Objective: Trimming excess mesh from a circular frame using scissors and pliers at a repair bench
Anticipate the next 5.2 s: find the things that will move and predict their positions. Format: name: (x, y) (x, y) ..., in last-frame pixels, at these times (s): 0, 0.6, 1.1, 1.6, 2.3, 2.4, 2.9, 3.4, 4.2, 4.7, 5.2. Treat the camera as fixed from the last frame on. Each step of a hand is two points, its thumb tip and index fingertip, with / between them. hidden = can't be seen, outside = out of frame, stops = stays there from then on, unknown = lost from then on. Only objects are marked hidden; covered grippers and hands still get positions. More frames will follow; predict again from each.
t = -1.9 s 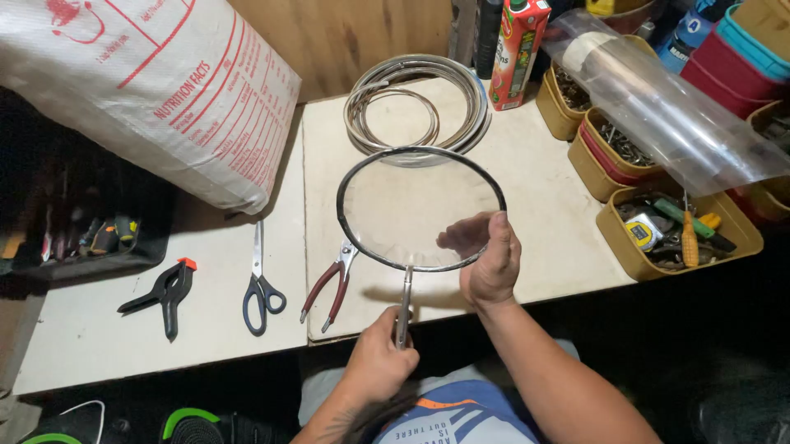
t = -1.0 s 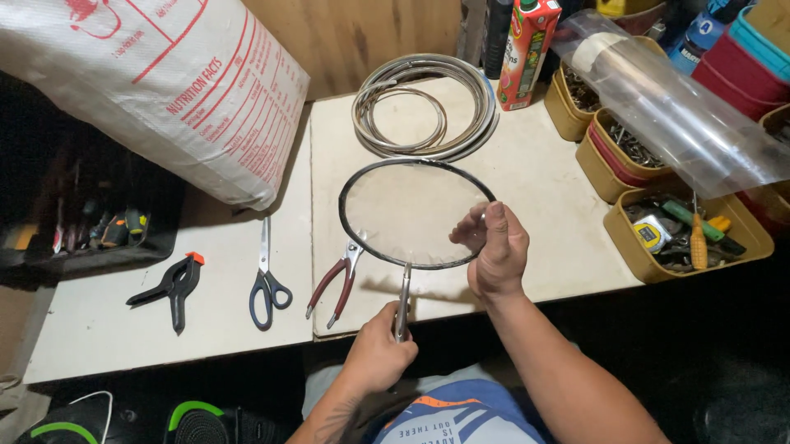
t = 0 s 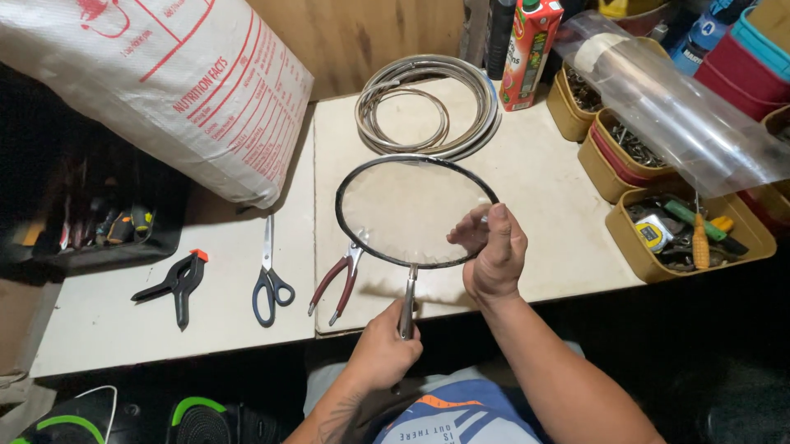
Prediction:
round dark-rimmed mesh frame: (417, 211) (427, 211) (451, 181) (447, 183) (437, 202) (438, 201) (436, 203) (435, 202) (438, 202) (431, 204) (430, 201)
silver locking pliers: (407, 312) (413, 346) (439, 376) (422, 311) (418, 318) (417, 317) (423, 319) (425, 319) (407, 312) (410, 311) (416, 312)
left hand: (411, 339)/(416, 327) (426, 371)/(431, 342) (421, 422)/(440, 389) (425, 368)/(422, 290) (421, 364)/(429, 340) (419, 364)/(426, 341) (424, 369)/(433, 337) (429, 369)/(435, 337) (410, 358)/(414, 319) (410, 355)/(413, 341) (417, 359)/(425, 330)
right hand: (497, 207)/(474, 220) (503, 200)/(478, 213) (542, 176)/(507, 192) (541, 181)/(505, 195) (521, 201)/(488, 219) (525, 202)/(489, 217) (524, 204)/(487, 218) (523, 204)/(486, 219) (509, 181)/(484, 209) (499, 191)/(474, 220) (501, 190)/(479, 218)

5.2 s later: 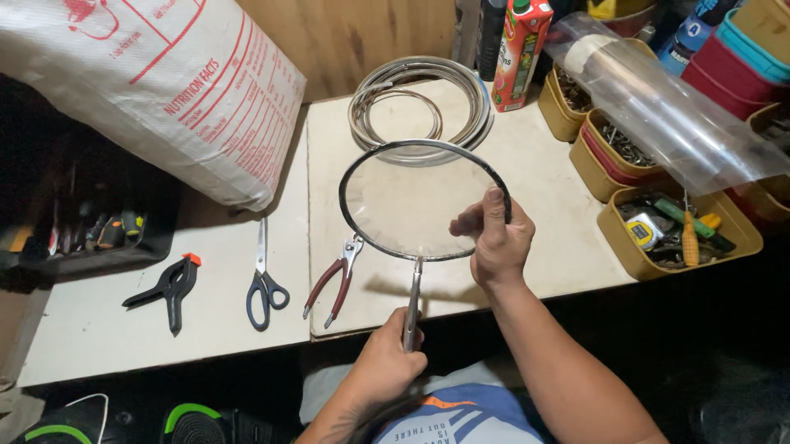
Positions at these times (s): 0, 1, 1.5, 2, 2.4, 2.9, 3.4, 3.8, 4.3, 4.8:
round dark-rimmed mesh frame: (425, 200) (423, 195) (414, 197) (416, 193) (412, 194) (410, 193) (407, 195) (405, 195) (402, 195) (394, 205)
silver locking pliers: (412, 312) (405, 304) (391, 301) (395, 300) (400, 301) (403, 302) (403, 301) (404, 299) (403, 297) (392, 298)
left hand: (414, 358)/(421, 330) (407, 347)/(413, 320) (396, 343)/(399, 311) (398, 340)/(402, 310) (403, 340)/(408, 322) (406, 341)/(412, 318) (406, 340)/(413, 322) (406, 336)/(409, 322) (410, 327)/(413, 317) (399, 329)/(401, 316)
right hand: (495, 188)/(474, 217) (498, 194)/(477, 207) (482, 195)/(468, 201) (488, 197)/(468, 207) (482, 200)/(465, 208) (483, 200)/(464, 206) (480, 201)/(461, 207) (478, 203)/(460, 206) (475, 208)/(456, 209) (481, 199)/(456, 196)

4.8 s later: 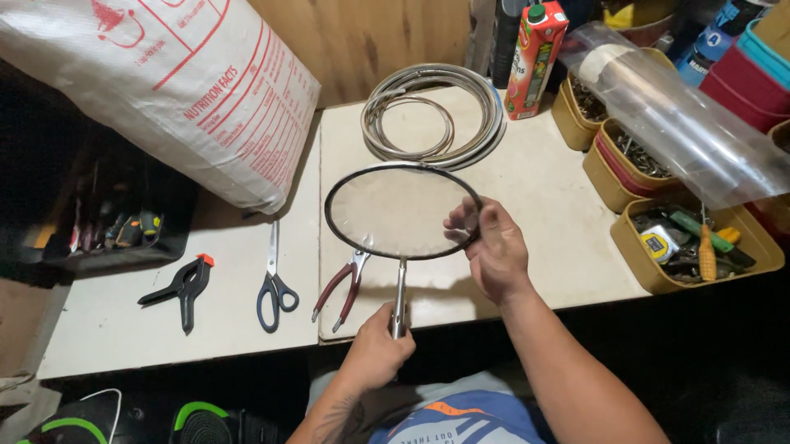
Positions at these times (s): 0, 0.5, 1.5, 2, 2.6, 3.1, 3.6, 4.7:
round dark-rimmed mesh frame: (404, 212) (418, 203) (413, 199) (411, 198) (408, 195) (407, 194) (406, 197) (399, 209)
left hand: (406, 336)/(408, 323) (409, 345)/(411, 315) (411, 340)/(414, 327) (419, 337)/(420, 326) (398, 335)/(403, 299) (400, 336)/(408, 309) (405, 339)/(408, 322) (411, 335)/(416, 320)
right hand: (491, 208)/(466, 204) (491, 202)/(475, 209) (488, 207)/(470, 213) (487, 207)/(469, 214) (488, 194)/(468, 197) (484, 200)/(460, 209) (484, 204)/(462, 213) (481, 217)/(458, 222)

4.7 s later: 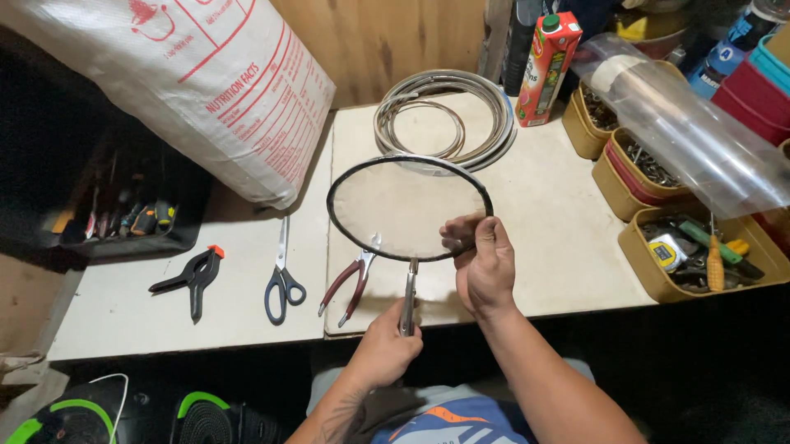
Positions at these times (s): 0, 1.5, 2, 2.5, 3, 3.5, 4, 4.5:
round dark-rimmed mesh frame: (410, 207) (421, 199) (414, 205) (418, 200) (417, 200) (415, 202) (447, 187) (447, 186)
silver locking pliers: (409, 305) (404, 301) (407, 302) (405, 298) (411, 298) (406, 301) (412, 370) (421, 329)
left hand: (416, 333)/(421, 319) (407, 336)/(414, 316) (408, 336)/(415, 316) (409, 326)/(412, 316) (417, 325)/(420, 317) (412, 331)/(421, 311) (417, 412)/(434, 389) (428, 388)/(436, 344)
right hand: (490, 218)/(467, 222) (484, 205)/(476, 202) (477, 215)/(468, 208) (480, 214)/(471, 206) (479, 215)/(470, 209) (475, 218)/(466, 210) (505, 209)/(498, 200) (507, 207)/(499, 200)

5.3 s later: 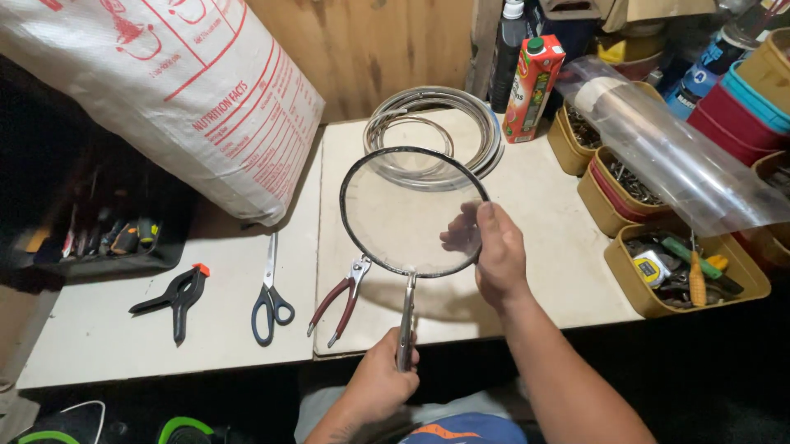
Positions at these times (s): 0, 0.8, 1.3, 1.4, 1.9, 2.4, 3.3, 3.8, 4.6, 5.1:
round dark-rimmed mesh frame: (415, 212) (412, 215) (412, 219) (414, 220) (402, 222) (403, 223) (391, 229) (374, 225) (375, 230) (387, 233)
silver locking pliers: (406, 329) (400, 333) (398, 334) (400, 335) (404, 340) (395, 341) (388, 346) (364, 334) (375, 332) (384, 339)
left hand: (406, 376)/(416, 351) (400, 388)/(406, 357) (399, 388)/(403, 371) (399, 386)/(404, 371) (407, 393)/(417, 354) (397, 393)/(405, 366) (388, 398)/(399, 362) (364, 381)/(368, 353) (378, 379)/(383, 355) (388, 384)/(394, 360)
right hand: (487, 205)/(462, 210) (500, 201)/(478, 235) (504, 213)/(480, 248) (505, 214)/(480, 248) (490, 216)/(465, 254) (491, 218)/(465, 254) (480, 231)/(451, 264) (461, 193)/(424, 210) (454, 216)/(428, 231) (467, 227)/(443, 241)

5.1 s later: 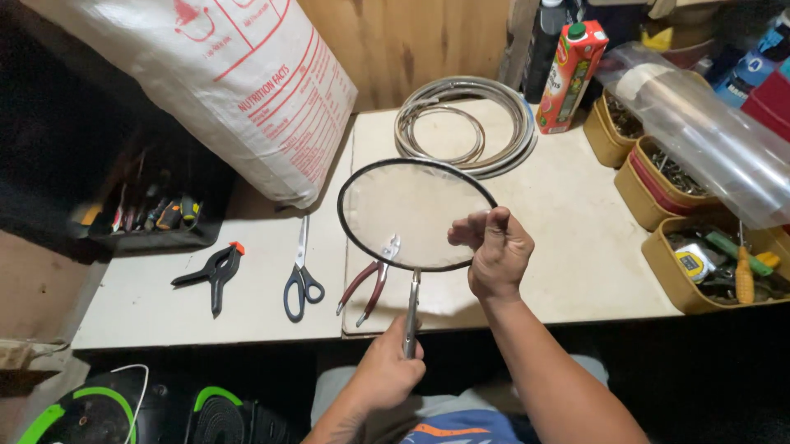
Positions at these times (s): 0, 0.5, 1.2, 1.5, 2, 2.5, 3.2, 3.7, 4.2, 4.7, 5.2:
round dark-rimmed mesh frame: (418, 215) (423, 219) (420, 221) (418, 218) (421, 212) (417, 213) (441, 207) (487, 247) (485, 251) (485, 248) (499, 246)
silver locking pliers: (411, 321) (422, 326) (400, 318) (408, 316) (404, 311) (417, 315) (425, 316) (416, 286) (408, 276) stops
left hand: (414, 364)/(419, 341) (423, 372)/(429, 351) (402, 362)/(410, 325) (409, 360)/(414, 319) (407, 353)/(412, 332) (419, 360)/(423, 338) (431, 355)/(433, 340) (424, 317)/(406, 276) (422, 299)/(410, 267) (421, 300)/(411, 268) (414, 295)/(403, 269)
right hand: (500, 210)/(474, 225) (510, 216)/(476, 227) (473, 240)/(471, 218) (471, 241)/(468, 220) (474, 244)/(469, 223) (465, 247)/(465, 224) (479, 248)/(490, 220) (535, 293)/(517, 252) (563, 272)/(563, 262) (528, 269)/(543, 274) (532, 254)/(560, 248)

